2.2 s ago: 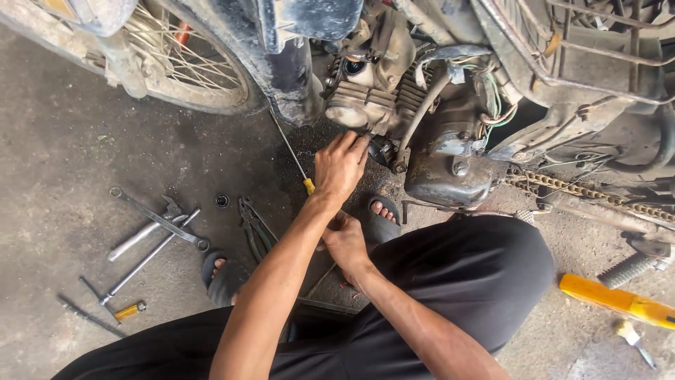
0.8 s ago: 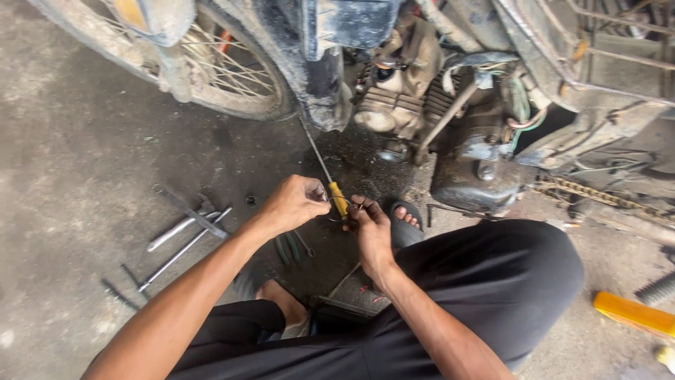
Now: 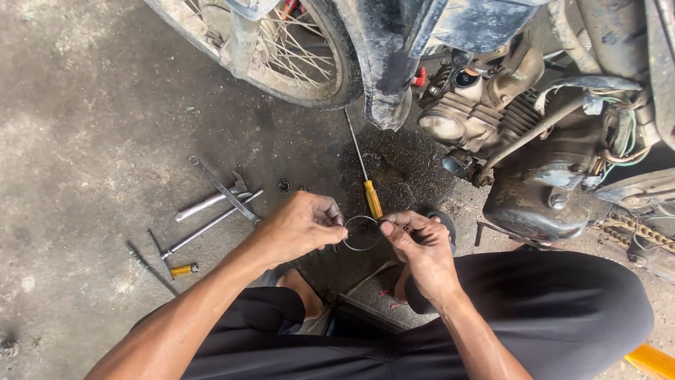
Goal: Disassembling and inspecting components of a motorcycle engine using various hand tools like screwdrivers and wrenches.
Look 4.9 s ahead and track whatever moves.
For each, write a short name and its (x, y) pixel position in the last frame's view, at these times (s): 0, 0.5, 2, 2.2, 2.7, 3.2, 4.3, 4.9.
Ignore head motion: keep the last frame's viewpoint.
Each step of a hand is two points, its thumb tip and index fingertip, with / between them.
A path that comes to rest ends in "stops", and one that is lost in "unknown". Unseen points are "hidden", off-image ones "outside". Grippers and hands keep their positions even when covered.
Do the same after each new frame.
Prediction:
thin black O-ring gasket: (362, 232) hidden (311, 137) stops
round metal carburetor bowl with hose: (457, 165) (457, 165) (457, 165) (457, 165) (457, 165) (457, 165) (455, 197) (457, 192)
left hand: (342, 235)/(339, 233) (297, 172)/(291, 156) (255, 144)/(247, 129) (271, 160)/(259, 119) (199, 173)/(236, 140) (330, 173)/(344, 155) (432, 198)/(437, 174) (439, 195)/(445, 172)
right hand: (387, 225)/(382, 226) (357, 203)/(354, 206) (348, 201)/(355, 199) (352, 196)/(344, 203) (287, 239)/(235, 170) (360, 222)/(343, 181) (483, 208)/(471, 198) (478, 212)/(480, 200)

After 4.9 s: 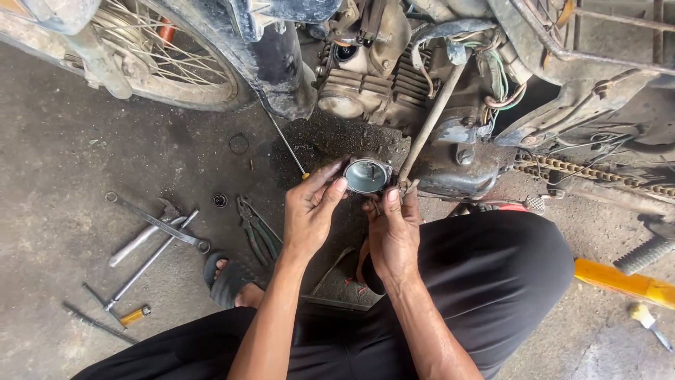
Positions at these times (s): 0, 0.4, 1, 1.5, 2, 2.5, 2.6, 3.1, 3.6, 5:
round metal carburetor bowl with hose: (366, 176) (370, 176) (380, 187) (379, 191) (358, 177) (356, 168) (351, 165) (371, 147) (370, 137) (370, 137)
left hand: (345, 185)/(347, 159) (355, 186)/(352, 156) (364, 201)/(363, 169) (365, 207)/(364, 173) (339, 187)/(339, 156) (334, 173)/(334, 152) (330, 172)/(330, 153) (305, 180)/(313, 182) (292, 190)/(293, 187) (273, 188)/(276, 185)
right hand: (393, 191)/(396, 177) (395, 190)/(389, 183) (401, 193)/(372, 180) (397, 200)/(372, 188) (392, 202)/(368, 192) (376, 187)/(370, 184) (368, 181)/(368, 181) (362, 172)/(397, 159) (328, 162)/(325, 149) (346, 37)/(343, 43)

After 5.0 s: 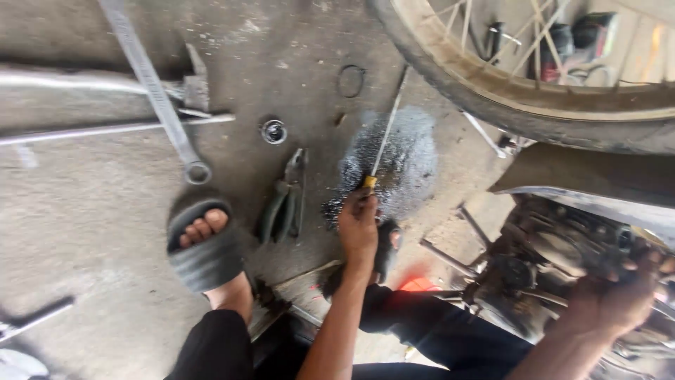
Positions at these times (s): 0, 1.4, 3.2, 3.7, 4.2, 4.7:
green-handled pliers: (285, 198) (296, 193) (328, 218) stops
small round valve cap: (274, 132) (274, 132) (273, 121) (382, 159) (505, 201) (646, 250)
left hand: (373, 197)/(372, 192) (303, 232)/(283, 212) (300, 149)/(285, 123) (616, 285)/(643, 268) (642, 268)/(658, 239) (649, 267)/(660, 246)
right hand: (654, 253)/(649, 254) outside unknown

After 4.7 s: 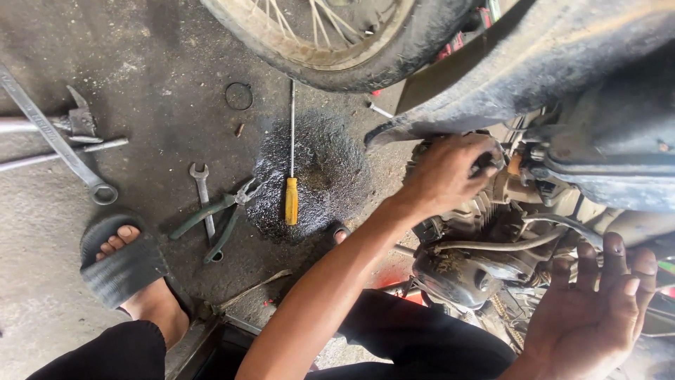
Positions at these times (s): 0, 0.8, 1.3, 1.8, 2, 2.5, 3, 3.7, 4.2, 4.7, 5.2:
green-handled pliers: (224, 209) (224, 209) (224, 200) (440, 202) (448, 204) (471, 202) (449, 191) (375, 227) (251, 222) stops
left hand: (497, 175)/(499, 154) (391, 233)/(401, 222) (219, 234)/(226, 209) (439, 263)/(437, 260) (455, 261)/(454, 261) (484, 249)/(482, 246) (455, 256)/(454, 255) (344, 269)/(342, 258) (467, 200)/(483, 186) (519, 180)/(515, 178) (491, 167)/(483, 165)
right hand: (620, 284)/(640, 258) (552, 208)/(542, 196) (548, 199)/(542, 195) (553, 206)/(546, 195) (562, 206)/(542, 182) (569, 209)/(555, 185) (584, 213)/(579, 188) (576, 210)/(565, 186) (630, 246)/(586, 227) (636, 249)/(581, 224) (623, 253)/(583, 223)

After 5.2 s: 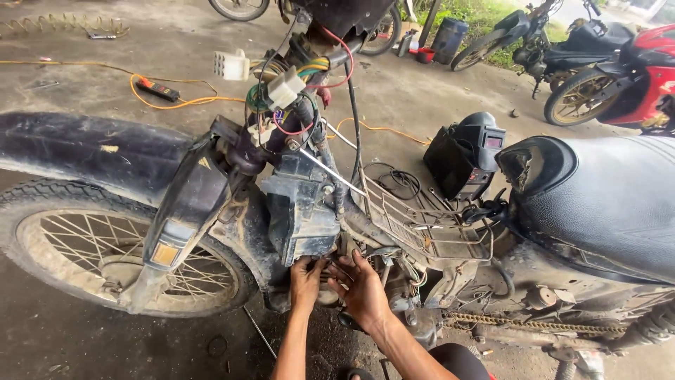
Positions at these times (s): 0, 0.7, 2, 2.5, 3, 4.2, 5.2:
green-handled pliers: outside outside (263, 373) (286, 309) (267, 307) (238, 330) (251, 318)
left hand: (323, 260)/(321, 262) (316, 272)/(312, 262) outside (317, 327)/(329, 322) (290, 317)/(304, 305) (261, 317)/(262, 329) (283, 322)/(285, 337)
right hand: (357, 253)/(343, 254) (348, 251)/(340, 257) (315, 262)/(310, 269) (320, 258)/(315, 263) (320, 258)/(313, 259) (329, 265)/(321, 264) (323, 268)/(316, 266)

